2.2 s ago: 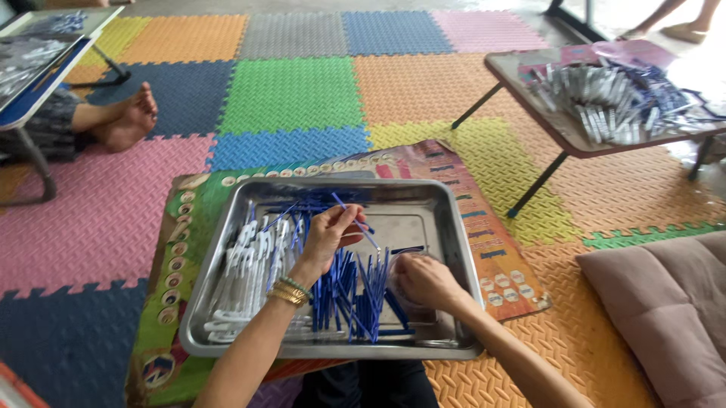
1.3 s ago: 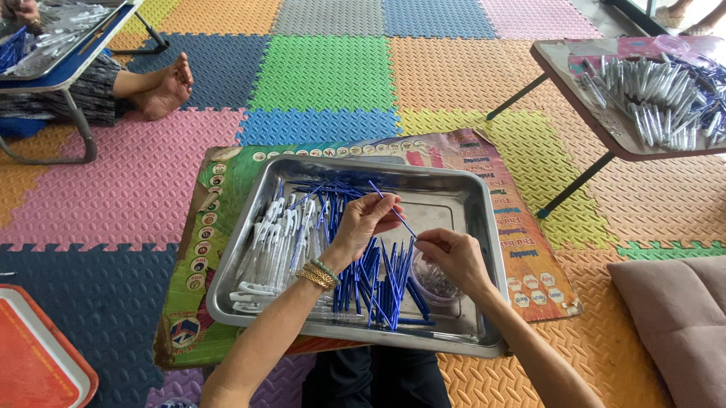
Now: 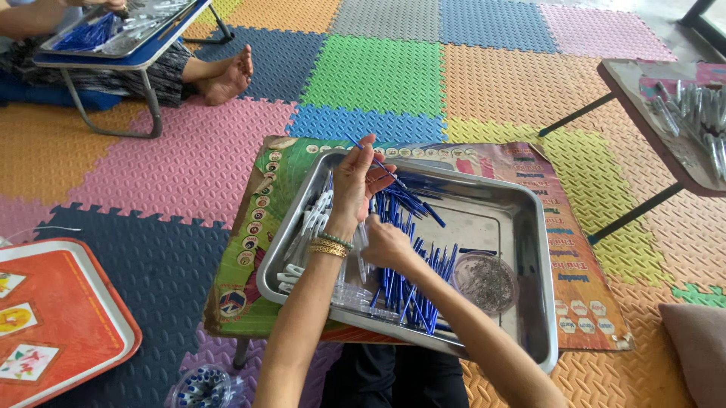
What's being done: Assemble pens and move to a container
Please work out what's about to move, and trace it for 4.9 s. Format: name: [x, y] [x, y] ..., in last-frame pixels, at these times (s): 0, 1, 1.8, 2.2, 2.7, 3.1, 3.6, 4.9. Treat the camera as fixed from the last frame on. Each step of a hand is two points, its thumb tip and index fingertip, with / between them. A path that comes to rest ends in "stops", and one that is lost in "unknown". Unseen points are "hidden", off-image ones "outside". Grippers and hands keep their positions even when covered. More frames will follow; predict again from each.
clear pen barrel: [372, 211] [422, 216] [427, 197] [389, 172] [384, 155] [399, 160] [421, 183] [434, 212]
blue pen plunger: hidden hidden hidden hidden hidden [427, 209] [479, 173] [476, 181]
left hand: [369, 147]/[371, 135] [362, 145]/[367, 133] [436, 198]/[436, 159] [393, 160]/[394, 143] [388, 156]/[389, 140] [401, 162]/[405, 148] [420, 179]/[433, 170] [439, 206]/[451, 194]
right hand: [369, 255]/[371, 229] [440, 246]/[435, 231] [430, 236]/[429, 224] [414, 229]/[411, 220] [419, 219]/[415, 212] [430, 220]/[432, 211] [480, 177]/[482, 161] [474, 182]/[478, 163]

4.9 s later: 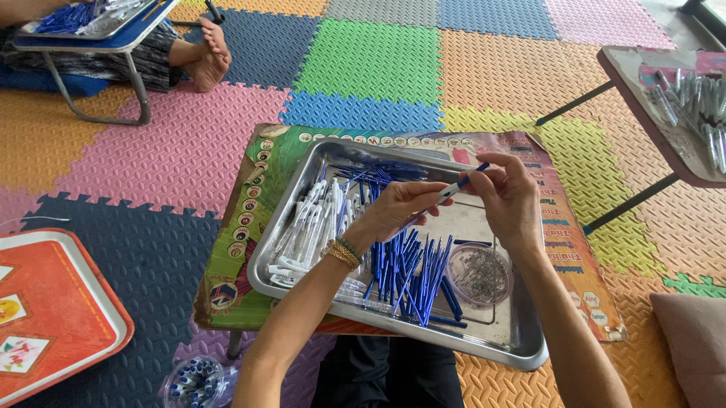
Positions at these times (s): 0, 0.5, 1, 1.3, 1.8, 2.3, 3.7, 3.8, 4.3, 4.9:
steel tray of pen parts: [404, 247] [404, 247] [404, 247] [404, 247] [404, 247] [399, 249] [440, 245] stops
clear pen barrel: [431, 204] [454, 201] [454, 205] [448, 207] [447, 210] [388, 158] [406, 185] [423, 191] [439, 197] [433, 203]
blue pen plunger: [474, 173] hidden hidden hidden hidden hidden hidden hidden [462, 185] [469, 188]
left hand: [436, 198]/[448, 186] [455, 200]/[461, 186] [466, 216]/[467, 198] [461, 208]/[459, 209] [455, 212]/[456, 205] [393, 159]/[400, 156] [414, 185]/[417, 176] [428, 199]/[427, 186] [437, 214]/[440, 193] [436, 219]/[440, 199]
right hand: [473, 174]/[476, 155] [483, 186]/[483, 186] [475, 186]/[475, 185] [461, 193]/[464, 188] [461, 196]/[459, 194] [514, 234]/[523, 220] [465, 179]/[462, 165] [458, 174]/[457, 159] [469, 182]/[467, 172] [489, 176]/[492, 170]

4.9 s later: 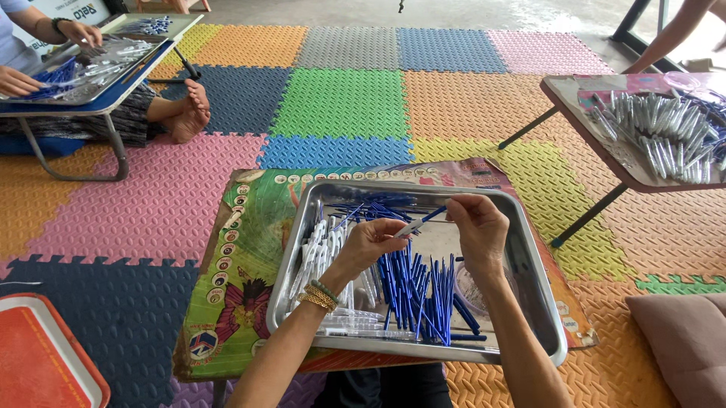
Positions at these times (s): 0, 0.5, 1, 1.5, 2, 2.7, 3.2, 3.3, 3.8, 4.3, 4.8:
clear pen barrel: [403, 231] [403, 233] [402, 225] [391, 238] [384, 239] [396, 243] [394, 245] [396, 244] [395, 247] [396, 231] [347, 252]
blue pen plunger: [433, 214] [432, 218] [433, 203] [410, 228] hidden hidden hidden [414, 228] [414, 228] hidden hidden
left hand: [407, 246]/[409, 227] [408, 245]/[410, 226] [410, 238]/[409, 215] [395, 253]/[397, 227] [392, 253]/[389, 233] [389, 247]/[396, 239] [391, 243]/[396, 239] [391, 243]/[398, 238] [390, 244]/[399, 244] [391, 236]/[396, 228] [357, 263]/[362, 250]
right hand: [449, 202]/[451, 197] [444, 206]/[448, 202] [569, 200]/[577, 173] [414, 224]/[416, 217] [405, 231]/[400, 232] [412, 225]/[413, 227] [415, 224]/[415, 228] [419, 222]/[415, 223] [425, 223]/[420, 218] [415, 222]/[412, 211] [460, 236]/[458, 224]

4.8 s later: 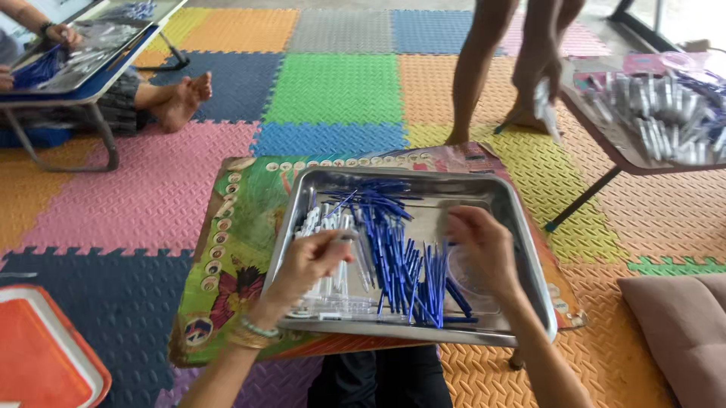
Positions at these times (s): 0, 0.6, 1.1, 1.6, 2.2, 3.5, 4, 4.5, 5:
steel tray of pen parts: [411, 252] [411, 252] [411, 252] [411, 252] [428, 242] [428, 233] stops
clear pen barrel: [338, 239] [256, 263] [270, 265] [285, 262] [312, 273] [363, 265] [328, 288] outside outside
blue pen plunger: hidden [252, 232] [272, 234] [287, 233] [317, 254] hidden hidden hidden hidden
left hand: [348, 250]/[353, 236] [255, 253]/[264, 244] [273, 259]/[281, 249] [287, 255]/[295, 243] [309, 278]/[325, 280] [369, 277]/[370, 261] [331, 284]/[350, 272] [79, 407]/[51, 399] outside
right hand: [451, 221]/[450, 210] [375, 272]/[372, 251] [363, 259]/[363, 244] [577, 182]/[629, 170] [404, 322]/[400, 295] [391, 247]/[389, 249] [433, 257]/[427, 238] [514, 260]/[513, 252] [507, 257]/[510, 252]

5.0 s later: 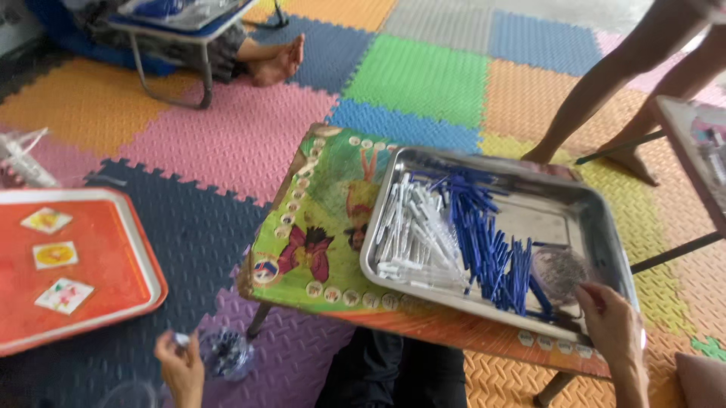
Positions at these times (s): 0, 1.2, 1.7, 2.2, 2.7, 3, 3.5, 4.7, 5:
blue ink refill: hidden hidden hidden hidden [495, 273] [475, 261] [449, 244] [445, 244] [440, 254]
left hand: [192, 333]/[170, 327] [403, 267]/[404, 246] [418, 226]/[408, 202] [419, 238]/[418, 211] [485, 276]/[485, 265] [473, 257]/[479, 257] [460, 255]/[465, 251] [456, 252]/[453, 235] [449, 261]/[449, 245]
right hand: [577, 290]/[580, 286] [445, 262]/[455, 266] [478, 263]/[485, 267] [505, 291]/[513, 292] [512, 287]/[507, 275] [523, 278]/[516, 275] [567, 274]/[570, 275] [580, 268]/[591, 273] [581, 266]/[590, 270]

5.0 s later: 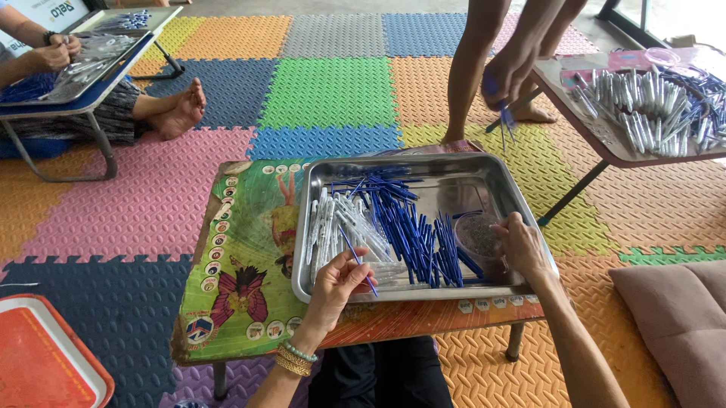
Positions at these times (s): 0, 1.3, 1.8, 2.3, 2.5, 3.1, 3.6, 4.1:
blue ink refill: [357, 261] [397, 273] [434, 251] [434, 249] [434, 250] [432, 249] [447, 241] [418, 259]
left hand: [366, 265]/[365, 249] [405, 261]/[408, 257] [443, 245]/[442, 249] [440, 234]/[434, 249] [440, 235]/[434, 253] [437, 237]/[433, 254] [452, 235]/[451, 242] [414, 265]/[422, 258]
right hand: [492, 228]/[500, 229] [481, 238]/[488, 237] [445, 261]/[451, 256] [432, 261]/[438, 242] [432, 261]/[441, 246] [446, 253]/[448, 243] [469, 247]/[476, 241] [463, 242]/[460, 235]

